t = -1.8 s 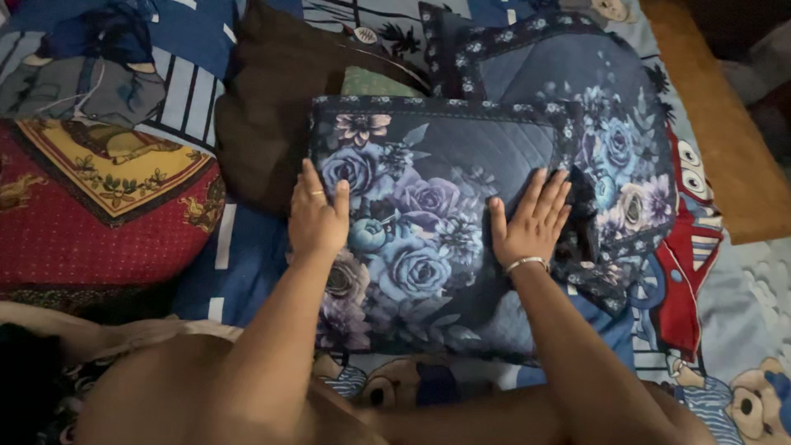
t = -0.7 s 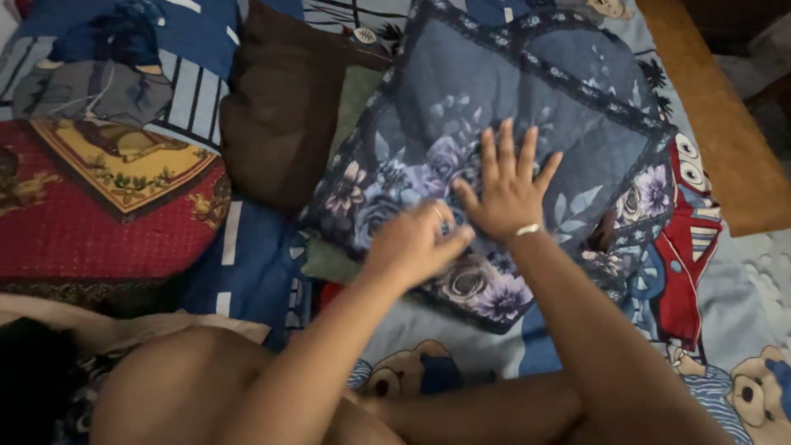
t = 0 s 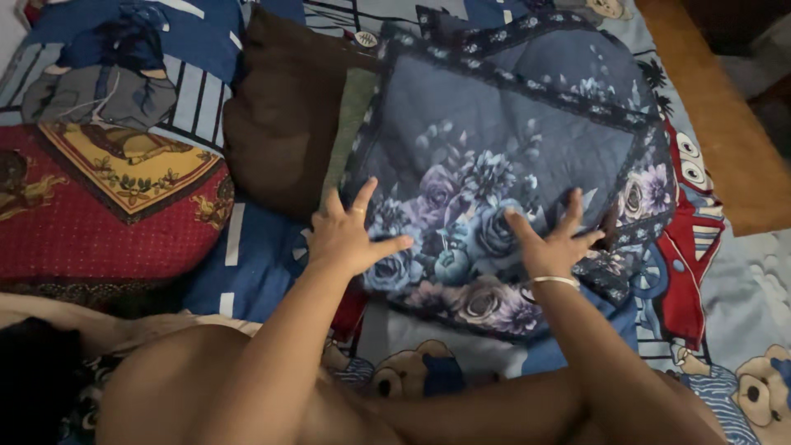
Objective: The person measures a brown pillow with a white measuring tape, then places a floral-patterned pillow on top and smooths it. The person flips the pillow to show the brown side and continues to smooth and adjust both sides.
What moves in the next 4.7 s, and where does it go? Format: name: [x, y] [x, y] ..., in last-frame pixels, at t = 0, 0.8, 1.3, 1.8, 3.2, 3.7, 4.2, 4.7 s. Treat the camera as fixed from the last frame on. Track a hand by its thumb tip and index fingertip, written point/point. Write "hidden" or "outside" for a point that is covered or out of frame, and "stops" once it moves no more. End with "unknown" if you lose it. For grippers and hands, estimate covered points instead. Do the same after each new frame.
blue floral pillow with maroon-brown back: [484, 188] [447, 176] [447, 176] [444, 175] [441, 185] [440, 184] [444, 177] [448, 172]
left hand: [410, 246]/[369, 180] [435, 220]/[437, 178] [373, 176]/[344, 144] [397, 191]/[384, 151] [408, 249]/[399, 200] [409, 247]/[399, 200] [431, 209]/[420, 156] [398, 158]/[365, 110]
right hand: [508, 213]/[584, 189] [433, 219]/[441, 173] [507, 181]/[556, 145] [475, 194]/[495, 154] [453, 238]/[481, 194] [435, 261]/[449, 216] [446, 209]/[462, 161] [479, 171]/[516, 126]

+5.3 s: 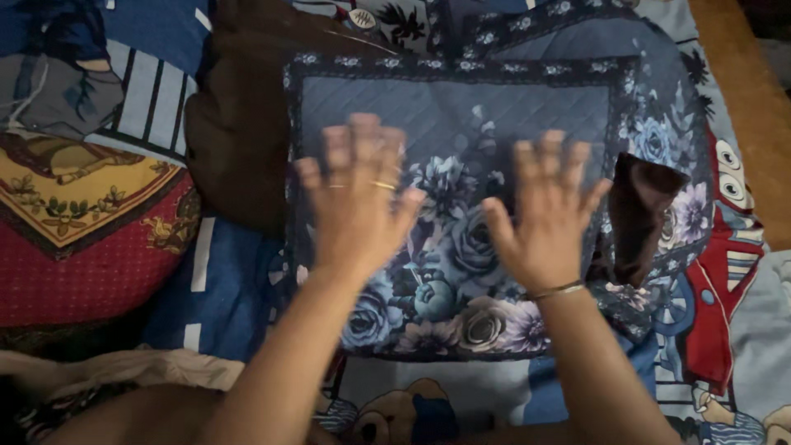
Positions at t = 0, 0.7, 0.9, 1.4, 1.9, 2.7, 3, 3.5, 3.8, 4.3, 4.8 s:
blue floral pillow with maroon-brown back: [451, 208] [450, 217] [453, 227] [468, 265] [477, 259] [527, 192] [484, 334] [441, 268] [441, 279] [430, 277] [426, 272]
left hand: [416, 198]/[396, 143] [357, 182]/[273, 156] [365, 192]/[275, 174] [429, 238]/[404, 173] [372, 206]/[323, 174] outside/[156, 77] [103, 178]/[194, 103] [393, 277]/[350, 218] [419, 243]/[362, 179] [372, 205]/[310, 158] [431, 228]/[390, 173]
right hand: [484, 203]/[521, 150] [537, 206]/[616, 185] [554, 217]/[613, 163] [438, 242]/[448, 187] [509, 222]/[548, 172] outside outside [508, 274]/[522, 279] [475, 268]/[516, 216] [470, 251]/[522, 196] [473, 273]/[548, 224]

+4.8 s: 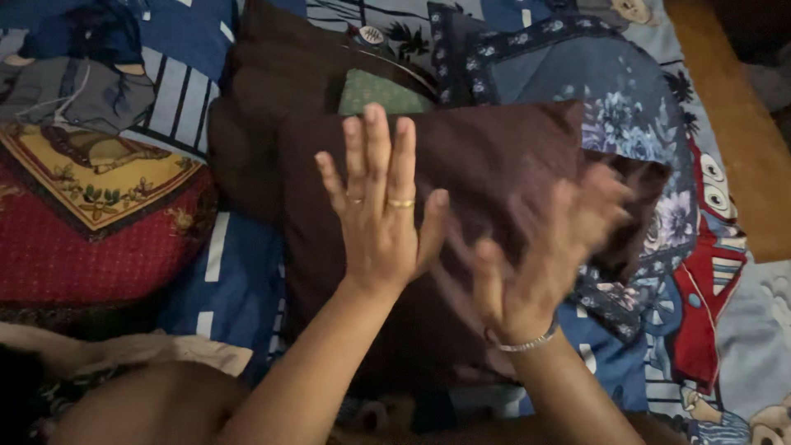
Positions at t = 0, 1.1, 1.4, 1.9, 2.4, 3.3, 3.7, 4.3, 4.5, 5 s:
blue floral pillow with maroon-brown back: [426, 245] [428, 242] [423, 238] [429, 249] [438, 225] [441, 179] [437, 188] [479, 210] [460, 238] [458, 250]
left hand: [432, 205]/[395, 150] [352, 170]/[302, 128] [352, 182]/[290, 152] [334, 176]/[287, 182] [343, 168]/[273, 92] [407, 209]/[360, 144] [389, 196]/[362, 169] [404, 240]/[394, 239] [403, 223]/[392, 215] [411, 210]/[388, 155]
right hand: [470, 245]/[539, 197] [481, 209]/[520, 160] [472, 210]/[513, 163] [533, 208]/[572, 204] [551, 197]/[579, 149] [547, 187]/[590, 148] [503, 263]/[549, 293] [593, 198]/[603, 220] [565, 215]/[582, 215] [557, 266]/[547, 249]

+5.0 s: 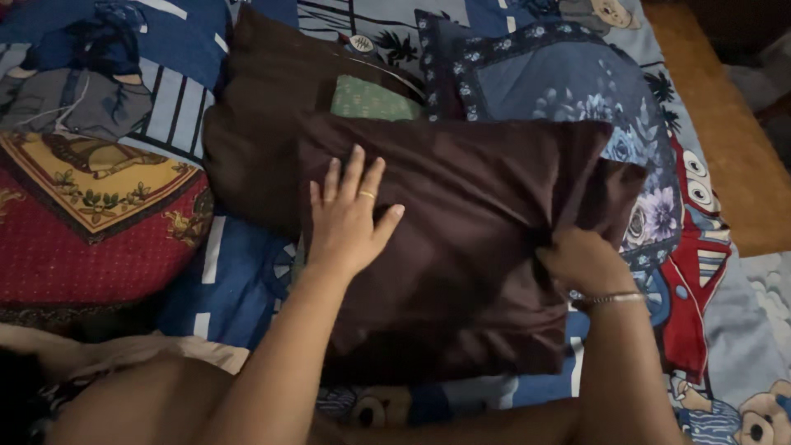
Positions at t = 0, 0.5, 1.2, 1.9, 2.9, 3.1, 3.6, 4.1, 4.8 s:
blue floral pillow with maroon-brown back: [445, 247] [441, 237] [446, 239] [446, 239] [444, 254] [448, 255] [441, 210] [412, 243] [422, 235]
left hand: [399, 210]/[376, 159] [427, 209]/[417, 159] [396, 177]/[356, 128] [354, 155]/[285, 122] [435, 242]/[397, 173] [432, 245]/[393, 175] [396, 200]/[326, 126] [335, 193]/[294, 199] [376, 188]/[316, 134]
right hand: [540, 261]/[531, 245] [430, 206]/[450, 159] [480, 197]/[513, 149] [563, 172]/[622, 136] [516, 258]/[575, 243] [525, 250]/[561, 214] [556, 210]/[578, 168] [504, 238]/[587, 208] [500, 220]/[535, 167]

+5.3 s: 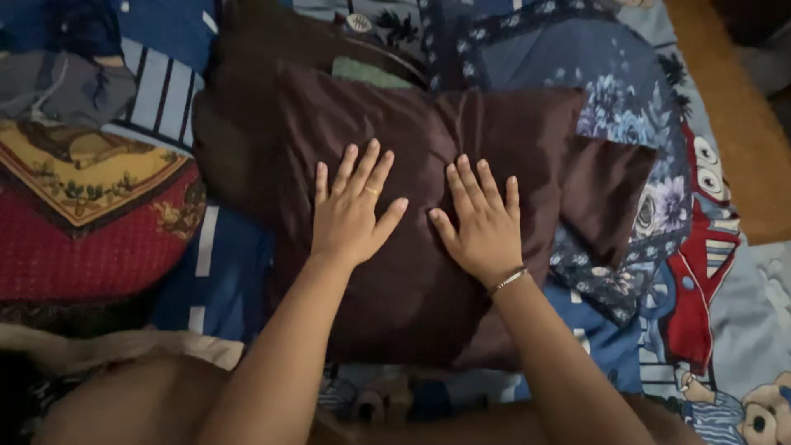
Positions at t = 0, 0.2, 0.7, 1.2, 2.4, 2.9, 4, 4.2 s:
blue floral pillow with maroon-brown back: [418, 225] [417, 229] [421, 236] [414, 243] [417, 235] [420, 225] [416, 241] [414, 242]
left hand: [404, 206]/[388, 157] [403, 195]/[368, 138] [384, 192]/[351, 143] [355, 193]/[317, 153] [412, 262]/[399, 205] [413, 240]/[404, 184] [404, 228]/[359, 157] [402, 234]/[358, 163]
right hand: [432, 217]/[451, 170] [450, 212]/[467, 168] [463, 215]/[491, 172] [472, 217]/[510, 176] [370, 293]/[406, 219] [396, 251]/[411, 195] [463, 208]/[506, 167] [463, 222]/[505, 184]

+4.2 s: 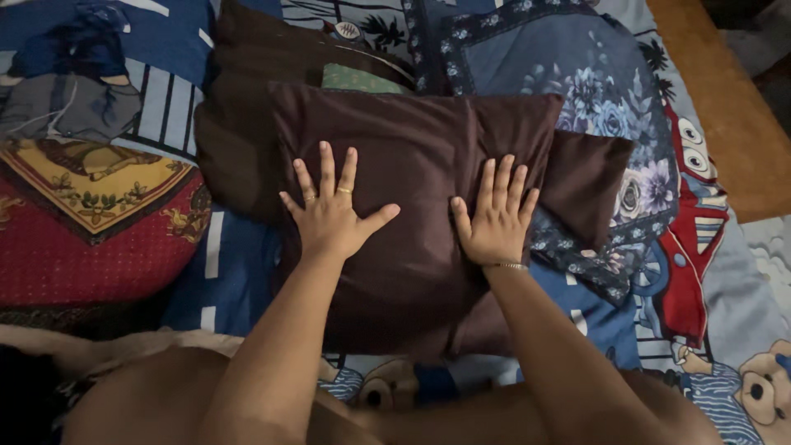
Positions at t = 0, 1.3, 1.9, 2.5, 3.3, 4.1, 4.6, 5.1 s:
blue floral pillow with maroon-brown back: [408, 220] [417, 220] [420, 223] [462, 113] [497, 153] [444, 200] stops
left hand: [398, 216]/[352, 151] [378, 273]/[355, 203] [385, 259]/[362, 190] [403, 203]/[339, 129] [335, 171]/[328, 144] [416, 251]/[424, 202] [381, 207]/[336, 160] [364, 217]/[329, 171]
right hand: [456, 202]/[494, 163] [495, 271]/[516, 231] [496, 234]/[535, 210] [584, 202]/[607, 151] [476, 250]/[451, 227] [423, 254]/[422, 215] [480, 208]/[527, 170] [482, 218]/[529, 173]

